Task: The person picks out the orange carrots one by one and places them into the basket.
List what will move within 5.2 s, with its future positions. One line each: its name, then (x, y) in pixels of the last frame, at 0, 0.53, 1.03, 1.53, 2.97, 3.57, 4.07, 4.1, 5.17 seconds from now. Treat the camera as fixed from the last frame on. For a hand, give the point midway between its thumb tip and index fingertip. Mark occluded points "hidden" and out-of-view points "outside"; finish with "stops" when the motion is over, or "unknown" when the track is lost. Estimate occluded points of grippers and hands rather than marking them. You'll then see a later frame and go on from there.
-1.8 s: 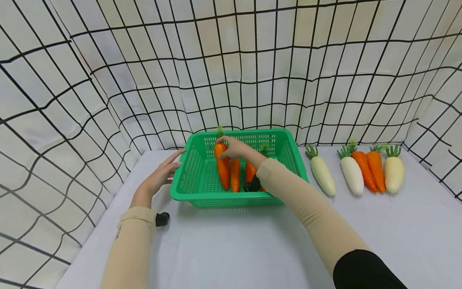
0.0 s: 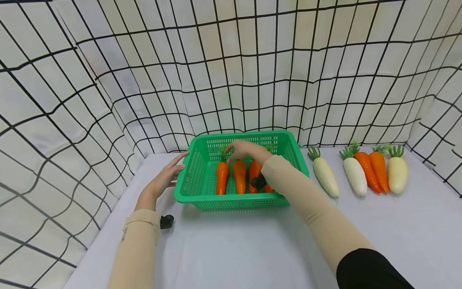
orange carrot: (367, 171) (367, 171) (367, 171) (367, 171) hidden hidden (368, 159) (368, 157) (318, 134)
right hand: (217, 158) (230, 143) (269, 138) (320, 144) unknown

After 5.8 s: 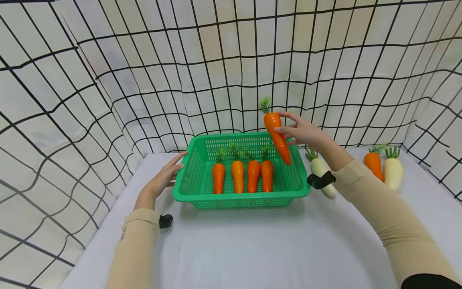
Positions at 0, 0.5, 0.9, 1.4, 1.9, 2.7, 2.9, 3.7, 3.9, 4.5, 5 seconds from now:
orange carrot: (277, 136) (258, 140) (246, 146) (235, 154) (229, 163) (227, 177) stops
right hand: (267, 121) (249, 128) (236, 133) (222, 142) (218, 150) (219, 167) (220, 164) (246, 143) (264, 141) (330, 139) (362, 147)

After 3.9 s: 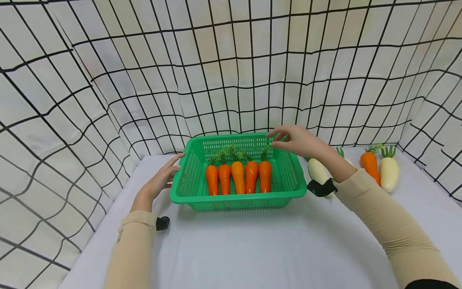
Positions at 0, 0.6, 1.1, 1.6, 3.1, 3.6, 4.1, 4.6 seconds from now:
orange carrot: (370, 169) (370, 169) (370, 169) (370, 171) (361, 143) (333, 135) (303, 132) (278, 135)
right hand: (260, 142) (326, 139) (358, 147) (359, 156) (355, 123) (325, 115) (292, 114) (266, 117)

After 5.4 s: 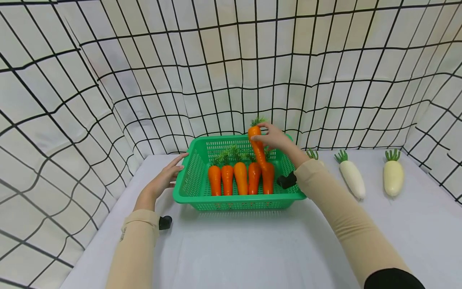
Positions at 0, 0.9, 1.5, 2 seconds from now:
orange carrot: (258, 147) (258, 158) (263, 171) hidden
right hand: (246, 131) (244, 143) (251, 155) unknown

